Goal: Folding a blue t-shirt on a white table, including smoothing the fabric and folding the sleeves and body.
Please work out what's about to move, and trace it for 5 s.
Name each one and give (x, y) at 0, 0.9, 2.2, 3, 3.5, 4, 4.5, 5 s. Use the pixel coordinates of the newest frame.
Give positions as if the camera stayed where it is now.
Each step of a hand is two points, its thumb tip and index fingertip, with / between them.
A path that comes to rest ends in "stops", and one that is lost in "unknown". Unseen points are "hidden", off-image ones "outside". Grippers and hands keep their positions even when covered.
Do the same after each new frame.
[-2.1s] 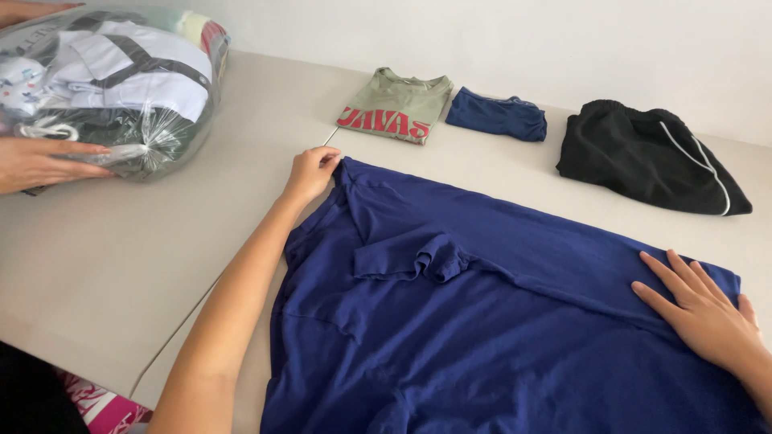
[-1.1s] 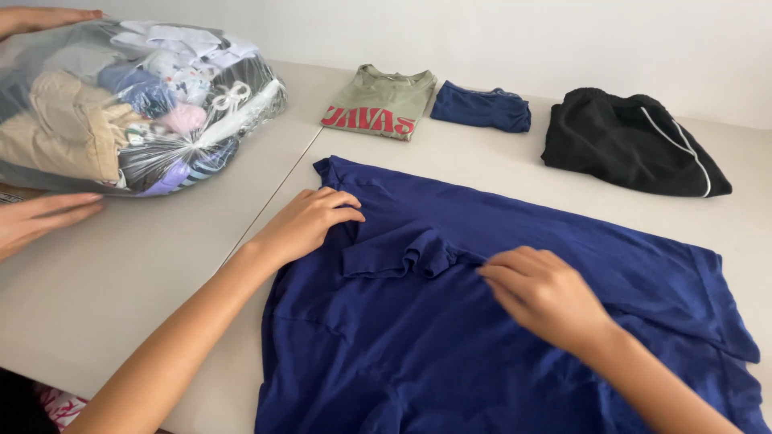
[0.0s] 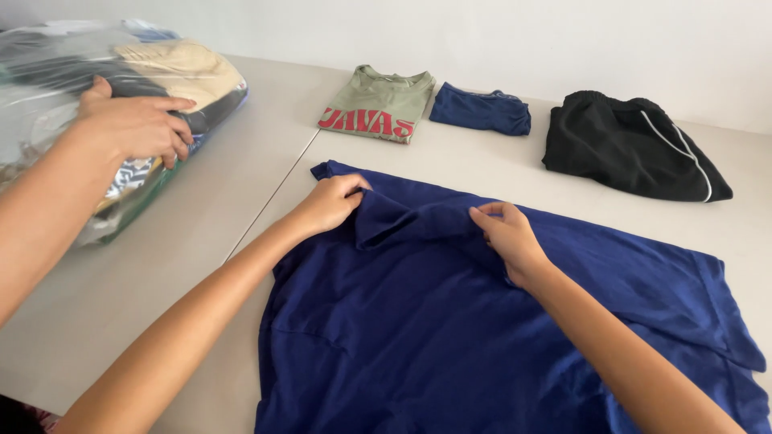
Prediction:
large royal blue t-shirt: (495, 328) (494, 328) (504, 320) (499, 326) (485, 323) (481, 325) (474, 329) (460, 324)
left hand: (364, 197)/(376, 192) (376, 200)/(376, 191) (348, 218)/(344, 213) (366, 205)/(374, 194) (387, 191)/(377, 173) (388, 194)/(398, 183) (414, 206)/(422, 186) (474, 256)/(485, 238)
right hand: (470, 211)/(478, 213) (469, 220)/(485, 213) (405, 171)/(411, 170) (446, 213)/(447, 200) (469, 228)/(501, 213) (478, 260)/(489, 230) (456, 256)/(454, 227) (641, 299)/(608, 276)

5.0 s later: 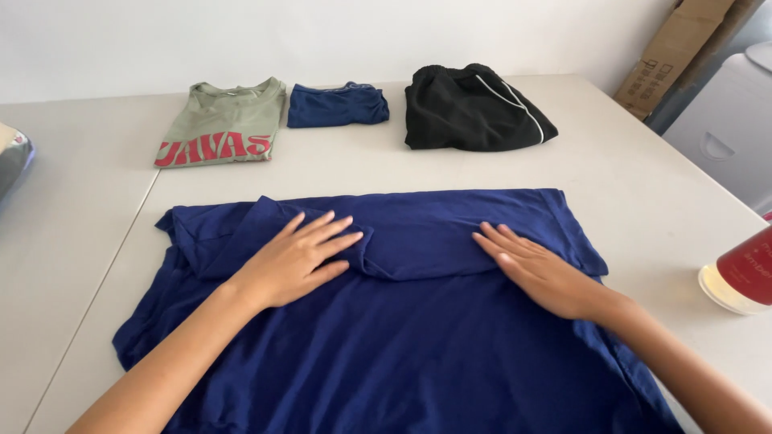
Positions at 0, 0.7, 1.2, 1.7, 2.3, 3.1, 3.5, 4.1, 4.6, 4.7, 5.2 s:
large royal blue t-shirt: (380, 319) (398, 319) (398, 321) (395, 337) (383, 330) (383, 329) (385, 332) (385, 333) (377, 328) (375, 328) (374, 321)
right hand: (501, 254)/(474, 239) (642, 421)/(610, 389) outside/(640, 423) (694, 410)/(690, 406) (599, 242)/(605, 251) (597, 246)/(597, 246) (605, 240)/(606, 230) (602, 255)/(601, 245) (597, 261)/(599, 243) (600, 251)/(598, 241) (537, 194)/(555, 194)

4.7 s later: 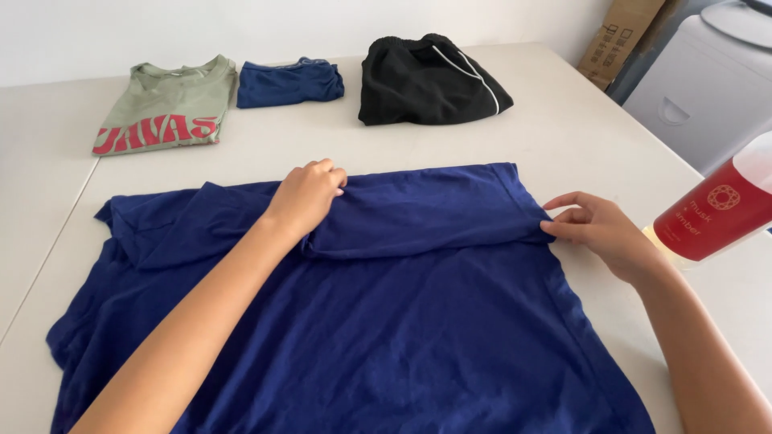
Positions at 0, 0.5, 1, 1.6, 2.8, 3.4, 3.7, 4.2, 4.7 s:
large royal blue t-shirt: (338, 307) (339, 301) (340, 297) (342, 301) (342, 295) (336, 293) (337, 306) (335, 317) (324, 273)
left hand: (340, 189)/(340, 187) (310, 184)/(306, 184) (309, 178)/(305, 180) (402, 238)/(419, 223) (402, 183)/(409, 166) (335, 272)/(343, 243) unknown
right hand: (546, 218)/(545, 208) (491, 165)/(510, 164) (496, 151)/(511, 163) (481, 217)/(463, 196) (471, 186)/(480, 164) (528, 257)/(521, 255) (597, 400)/(648, 404) (671, 322)/(670, 328) (545, 184)/(553, 185)

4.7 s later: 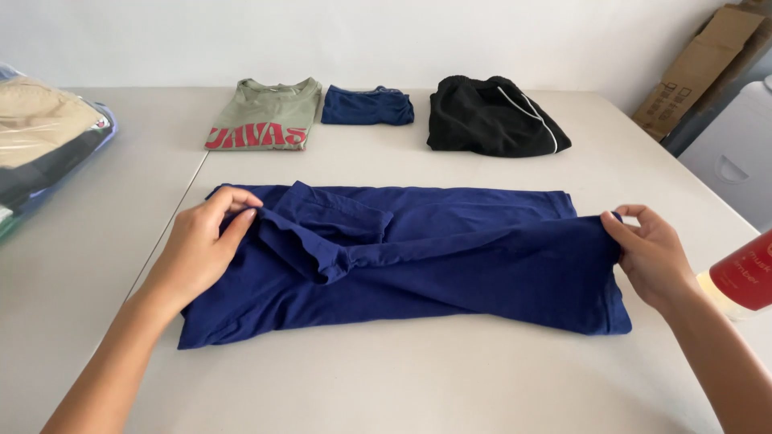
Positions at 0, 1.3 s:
large royal blue t-shirt: (404, 263) (403, 307)
left hand: (248, 214)/(257, 208) (343, 409)/(370, 377)
right hand: (605, 214)/(612, 216) (685, 426)/(682, 410)

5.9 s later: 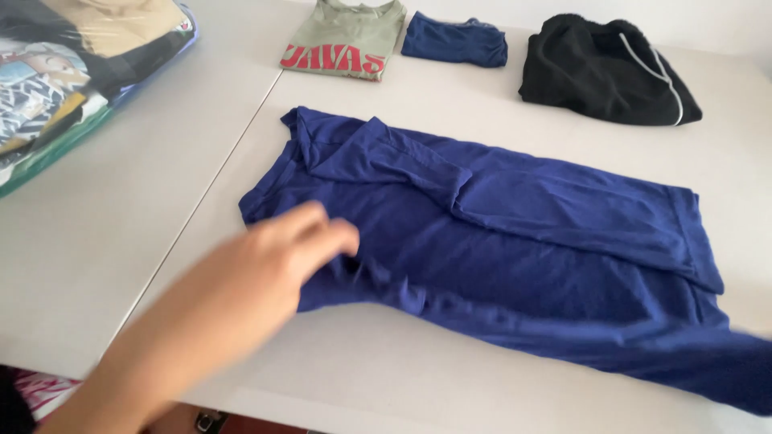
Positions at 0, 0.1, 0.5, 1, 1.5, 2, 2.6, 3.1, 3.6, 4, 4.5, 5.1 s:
large royal blue t-shirt: (489, 247) (486, 240) (489, 224) (484, 223) (471, 213) (463, 215) (469, 220) (474, 222) (477, 222) (467, 222) (464, 220) (457, 222)
left hand: (265, 277)/(348, 258) (306, 191)/(366, 200) (377, 138)/(391, 155) (320, 209)/(276, 203) (249, 222)/(251, 223) (241, 219)/(242, 223) (248, 233)/(234, 229) (273, 219)/(252, 217) (279, 219)/(258, 222) (277, 220)/(255, 217) (278, 219)/(257, 214) (641, 281)/(672, 235)

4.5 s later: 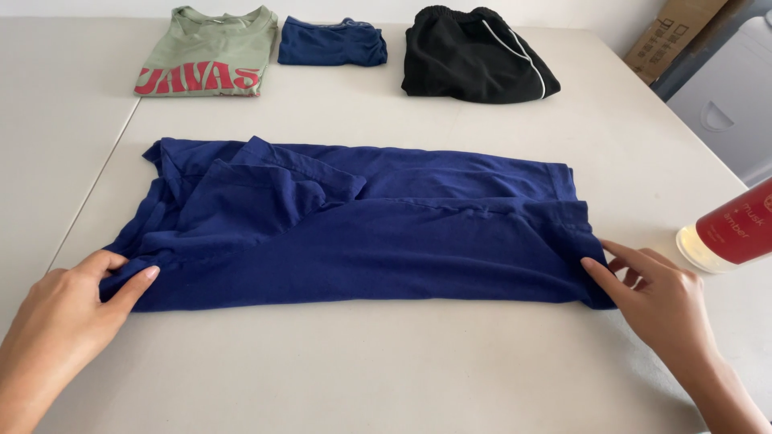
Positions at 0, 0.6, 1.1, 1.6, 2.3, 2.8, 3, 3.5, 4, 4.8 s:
large royal blue t-shirt: (359, 227) (351, 230) (362, 231) (360, 234) (356, 231) (403, 226) (401, 220) (359, 225) (347, 220) (336, 217)
left hand: (149, 272)/(125, 271) (521, 250)/(536, 203) (593, 208)/(589, 191) (553, 166)/(563, 174) (580, 207)/(576, 208) (366, 200)/(381, 183) (203, 194)/(182, 180) (112, 300)/(102, 294) (101, 273)/(97, 290) (128, 280)/(113, 280)
right hand: (590, 267)/(598, 251) (606, 298)/(570, 287) (609, 286)/(606, 290) (607, 290)/(612, 268) (620, 283)/(606, 275) (606, 280)/(615, 272) unknown

